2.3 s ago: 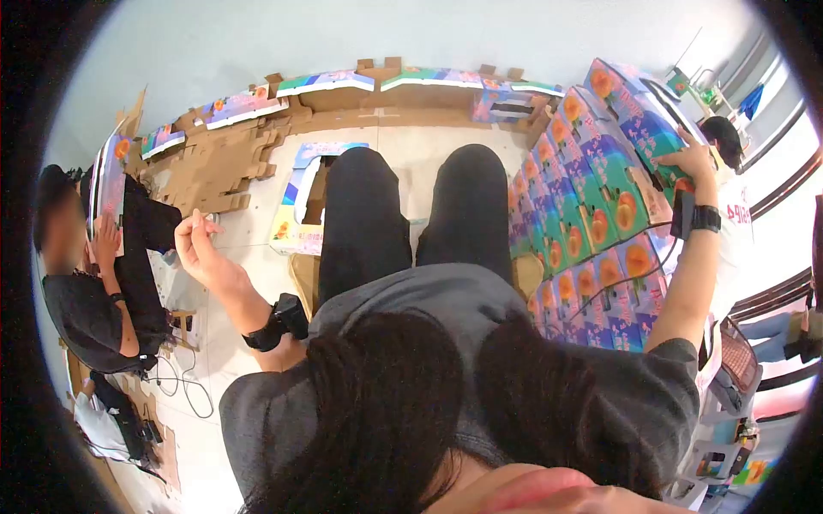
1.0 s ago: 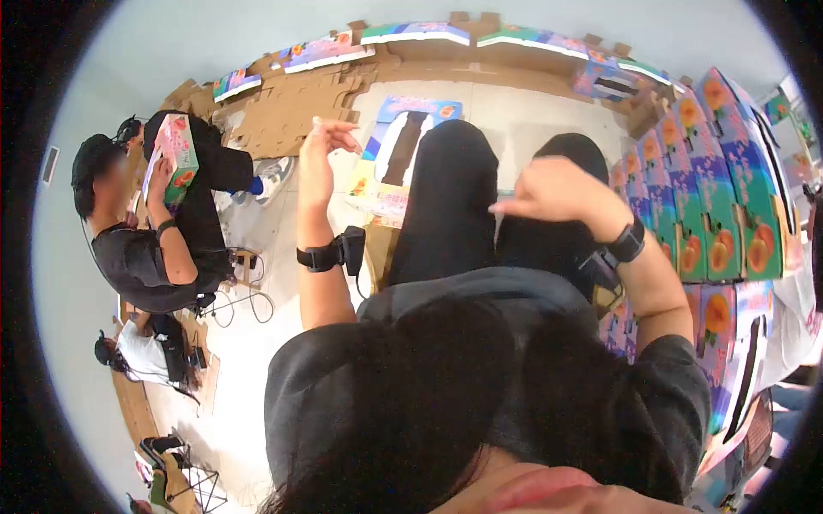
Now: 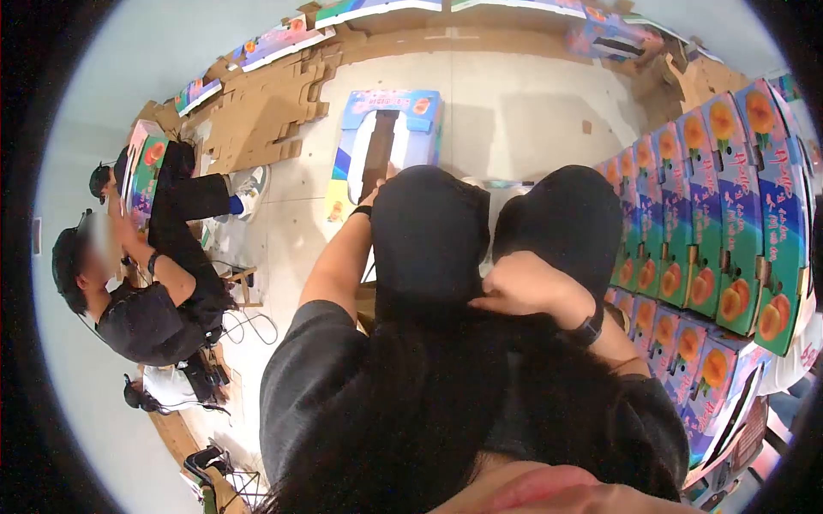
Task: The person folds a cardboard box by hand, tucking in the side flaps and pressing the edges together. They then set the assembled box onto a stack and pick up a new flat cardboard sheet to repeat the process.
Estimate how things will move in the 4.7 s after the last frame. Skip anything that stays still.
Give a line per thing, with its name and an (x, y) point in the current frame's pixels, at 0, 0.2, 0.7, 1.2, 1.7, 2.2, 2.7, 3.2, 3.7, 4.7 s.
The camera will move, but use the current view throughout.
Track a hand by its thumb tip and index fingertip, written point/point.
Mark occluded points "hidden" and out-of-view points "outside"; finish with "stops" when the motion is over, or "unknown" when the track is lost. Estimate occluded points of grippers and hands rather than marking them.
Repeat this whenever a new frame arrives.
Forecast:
colorful peach-print cardboard box: (382, 152) (381, 152) (362, 112) (276, 66) (508, 350) (530, 302) (525, 303) (522, 344) (524, 360) (630, 298)
left hand: (405, 198)/(384, 182) (403, 198)/(383, 187) (387, 169)/(359, 143) (360, 200)/(269, 94) (419, 388)/(479, 328) (431, 376)/(480, 304) (507, 354)/(480, 320) (494, 375)/(477, 352) (481, 378)/(478, 364) (462, 383)/(324, 307)
right hand: (475, 304)/(500, 297) (474, 307)/(498, 298) (471, 306)/(500, 296) (493, 382)/(508, 366) (608, 409)/(616, 407) (551, 349)/(576, 319) (538, 349)/(572, 324) (687, 282)/(719, 185) (646, 384)/(676, 259) (673, 385)/(747, 296)

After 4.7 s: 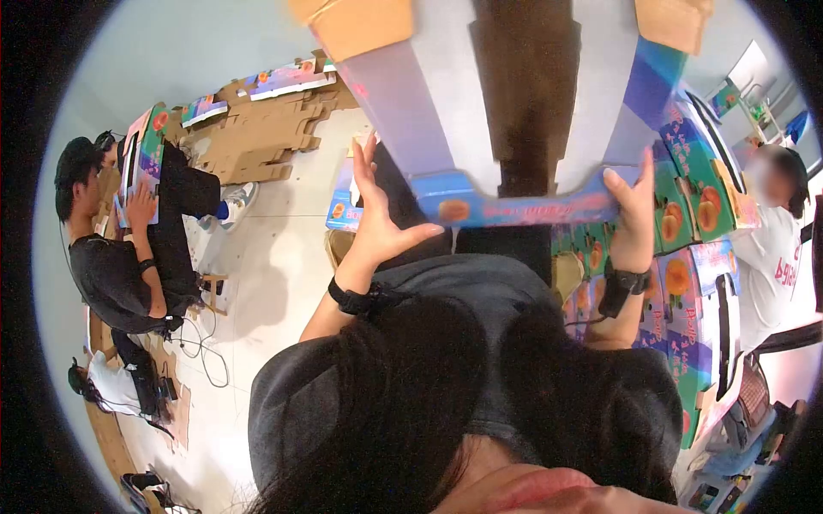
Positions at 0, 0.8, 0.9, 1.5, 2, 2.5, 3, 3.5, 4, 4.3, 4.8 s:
colorful peach-print cardboard box: (521, 84) (503, 129) (511, 138) (515, 149) (484, 114) (491, 116) (488, 102) (481, 100) (482, 97) (488, 80) (444, 143)
left hand: (441, 230)/(353, 140) (420, 235)/(401, 176) (421, 241)/(404, 179) (418, 264)/(409, 194) (414, 235)/(403, 189) (413, 233)/(395, 180) (421, 241)/(375, 162) (424, 236)/(378, 162) (428, 251)/(399, 176) (431, 258)/(396, 163) (329, 231)/(339, 184)
right hand: (601, 172)/(626, 122) (612, 185)/(598, 137) (647, 177)/(621, 138) (657, 140)/(646, 105) (578, 209)/(562, 134) (556, 217)/(550, 157) (556, 180)/(557, 137) (506, 167)/(524, 115) (401, 171)/(452, 89) (417, 164)/(450, 87) (440, 225)/(421, 174)

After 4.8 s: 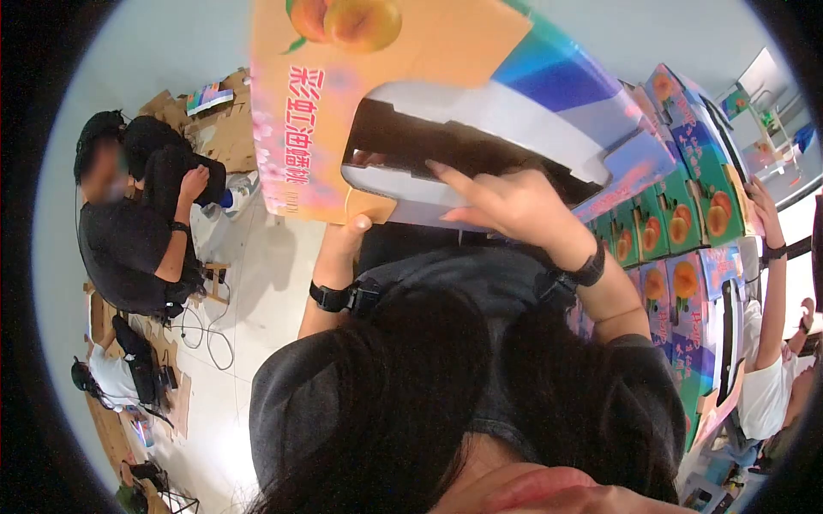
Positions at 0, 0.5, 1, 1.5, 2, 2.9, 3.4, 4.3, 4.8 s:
colorful peach-print cardboard box: (463, 135) (450, 123) (441, 110) (456, 166) (598, 100) (688, 145) (707, 148) stops
colorful peach-print cardboard box: (360, 165) (360, 165) (360, 165) (360, 165) (360, 165) (360, 165) (360, 165) (372, 159) (369, 77)
left hand: (339, 221)/(349, 173) (355, 195)/(352, 171) (378, 196)/(362, 158) (382, 170)/(352, 137) (369, 188)/(335, 153) (367, 198)/(360, 173) (355, 192)/(347, 175) (388, 197)/(371, 175) (386, 138)/(369, 95)
right hand: (454, 219)/(437, 166) (481, 192)/(485, 122) (642, 69)/(520, 91) (559, 108)/(517, 104) (673, 47)/(646, 29) (686, 132)/(702, 107) (530, 110)/(548, 118) (465, 167)/(477, 171) (474, 147)/(481, 153)

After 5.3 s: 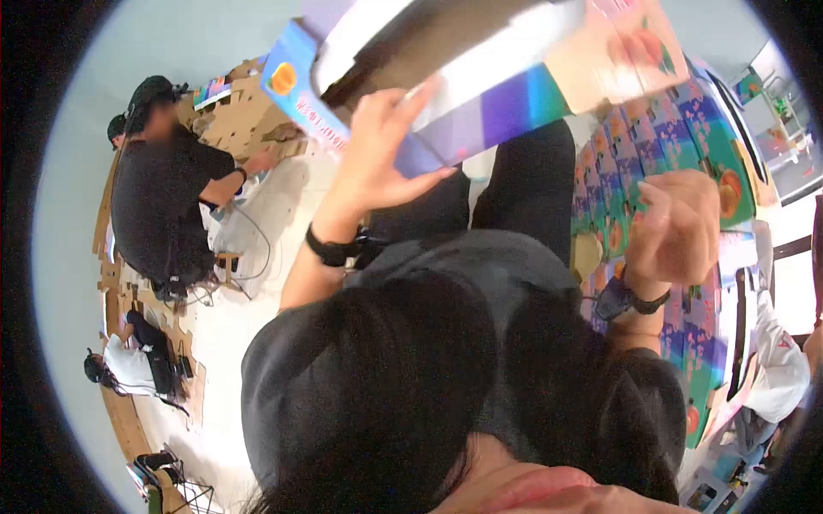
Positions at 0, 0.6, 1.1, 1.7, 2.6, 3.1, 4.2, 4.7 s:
colorful peach-print cardboard box: (457, 45) (488, 94) (498, 127) (504, 133) (506, 135) (511, 128) (516, 114) (518, 102)
left hand: (442, 169)/(427, 82) (491, 185)/(488, 112) (492, 201)/(498, 154) (484, 213)/(489, 184) (433, 112)/(463, 82) (426, 85)/(450, 59) (494, 148)/(478, 136) (499, 133)/(482, 125)
right hand: (647, 184)/(645, 186) (521, 150)/(546, 107) (609, 74)/(618, 65) (658, 97)/(644, 84) (638, 126)/(645, 119) (614, 115)/(639, 115) (615, 56)/(633, 64) (518, 158)/(542, 131)

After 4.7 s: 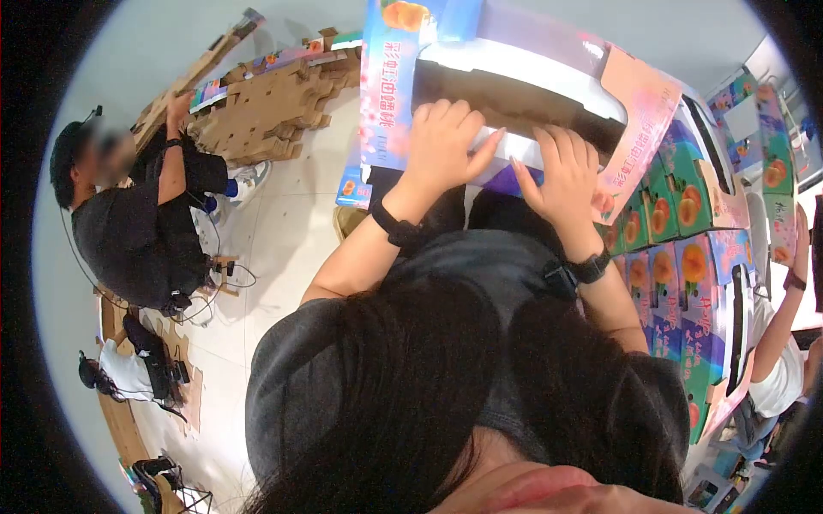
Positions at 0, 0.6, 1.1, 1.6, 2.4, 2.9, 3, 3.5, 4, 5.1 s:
colorful peach-print cardboard box: (514, 103) (519, 94) (517, 101) (512, 111) (511, 85) (440, 104) (454, 110) (513, 118) (571, 111) (592, 120)
left hand: (496, 134)/(479, 127) (498, 125)/(480, 116) (398, 134)/(351, 93) (397, 156)/(388, 134) (382, 120)/(390, 102) (290, 121)/(312, 80) (295, 117)/(312, 79) (330, 80)/(355, 45) (460, 198)/(439, 110) (497, 203)/(483, 131)
right hand: (515, 159)/(539, 132) (504, 179)/(538, 119) (509, 190)/(536, 126) (622, 148)/(666, 136) (618, 170)/(602, 159) (540, 227)/(542, 192) (574, 230)/(566, 197) (582, 227)/(608, 154) (598, 196)/(603, 168) (608, 208)/(614, 179)

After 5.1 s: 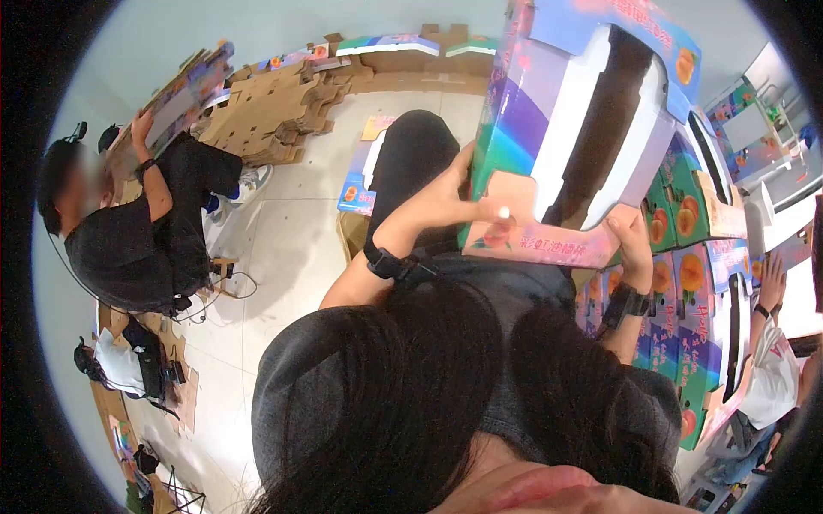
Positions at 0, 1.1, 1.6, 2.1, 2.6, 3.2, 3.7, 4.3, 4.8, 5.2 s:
colorful peach-print cardboard box: (594, 132) (577, 128) (503, 83) (491, 70) (513, 65) (480, 50) (676, 62) (701, 140) stops
left hand: (501, 211)/(488, 141) (483, 181)/(475, 146) (430, 163)/(442, 148) (466, 171)/(395, 109) (506, 172)/(438, 120) (504, 167)/(429, 111) (362, 134)/(318, 122) (344, 158)/(337, 160) (349, 163)/(348, 160) (345, 182)/(344, 176)
right hand: (607, 218)/(614, 190) (602, 208)/(639, 171) (518, 208)/(562, 113) (471, 198)/(518, 82) (486, 171)/(542, 90) (462, 147)/(532, 71) (678, 92)/(687, 37) (708, 148)/(719, 126) (530, 100)/(544, 98) (447, 149)/(475, 159)

